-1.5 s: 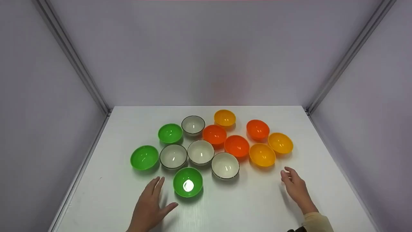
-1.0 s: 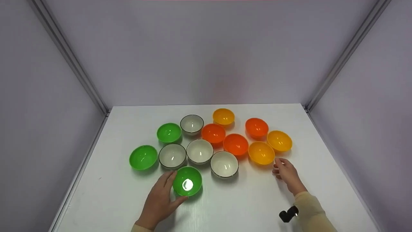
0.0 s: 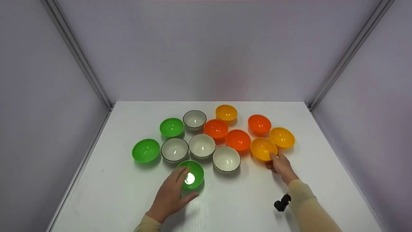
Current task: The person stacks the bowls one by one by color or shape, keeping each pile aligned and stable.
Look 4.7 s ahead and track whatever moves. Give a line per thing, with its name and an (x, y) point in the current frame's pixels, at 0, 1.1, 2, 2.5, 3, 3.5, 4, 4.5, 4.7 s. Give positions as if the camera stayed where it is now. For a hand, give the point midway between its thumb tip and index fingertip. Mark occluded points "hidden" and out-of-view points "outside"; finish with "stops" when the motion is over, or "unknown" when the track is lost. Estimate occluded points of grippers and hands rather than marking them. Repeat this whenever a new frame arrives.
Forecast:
yellow plastic bowl: (263, 150) (249, 163) (230, 185) (229, 187) (230, 190) stops
left hand: (193, 180) (219, 187) (223, 189) (223, 189) (223, 192) (222, 192) (220, 188) (223, 178) (222, 174)
right hand: (270, 152) (257, 162) (235, 176) (233, 177) (233, 178) (236, 181) (253, 169) (287, 149) (291, 148)

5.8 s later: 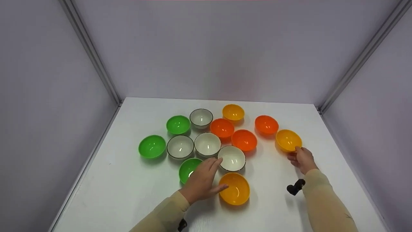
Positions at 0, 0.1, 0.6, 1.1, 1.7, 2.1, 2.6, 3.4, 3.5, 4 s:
yellow plastic bowl: (288, 141) (288, 141) (279, 142) (264, 139) (248, 146) (239, 165) (237, 177) (236, 186) stops
left hand: (224, 172) (225, 173) (227, 177) (227, 176) (227, 172) (228, 172) (227, 177) (228, 185) stops
right hand: (295, 147) (295, 148) (288, 144) (272, 137) (256, 141) (245, 152) (240, 161) (239, 171) stops

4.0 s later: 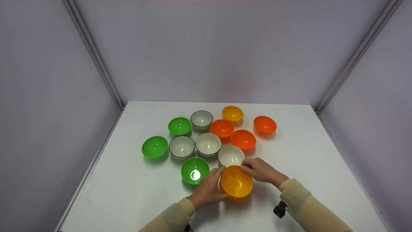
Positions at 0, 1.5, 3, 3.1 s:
right hand: (239, 169) (239, 172) (248, 119) (247, 120)

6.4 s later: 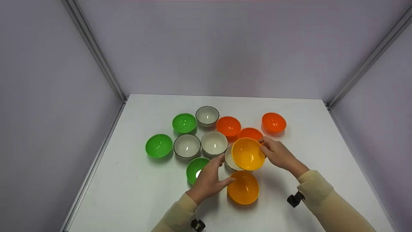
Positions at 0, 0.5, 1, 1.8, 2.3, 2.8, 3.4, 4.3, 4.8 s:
yellow plastic bowl: (248, 154) (246, 171) (245, 178) (244, 186) (243, 187) (243, 187) (244, 187) (262, 181) (277, 166)
left hand: (230, 166) (233, 173) (235, 178) (234, 186) (235, 186) (232, 188) (234, 190) (250, 185) (247, 190)
right hand: (257, 146) (254, 160) (252, 166) (249, 175) (250, 175) (252, 175) (249, 179) (269, 175) (286, 165)

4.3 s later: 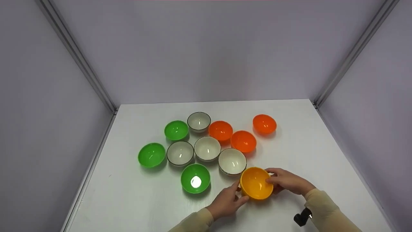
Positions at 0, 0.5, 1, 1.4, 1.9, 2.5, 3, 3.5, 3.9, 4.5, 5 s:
yellow plastic bowl: (257, 183) (270, 167) (282, 154) (289, 148) stops
left hand: (245, 188) (243, 193) (239, 199) (236, 199) (236, 200) (235, 200) (234, 200) (233, 199) stops
right hand: (263, 177) (279, 165) (292, 156) (298, 152) (300, 152) (301, 152) (300, 158) (271, 167) (259, 154) (255, 146) (251, 145)

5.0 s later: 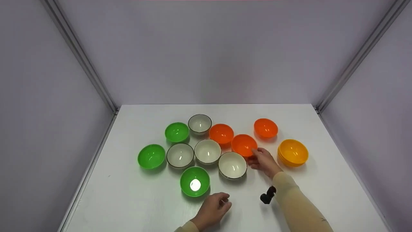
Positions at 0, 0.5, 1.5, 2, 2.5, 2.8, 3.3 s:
red-orange plastic bowl: (244, 146) (245, 146) (245, 161) (237, 184) (235, 193) (235, 194) (233, 196)
left hand: (230, 201) (229, 201) (228, 192) (229, 190) (230, 194) (230, 196) (229, 198)
right hand: (252, 149) (252, 151) (252, 158) (243, 177) (242, 184) (243, 188) (243, 191)

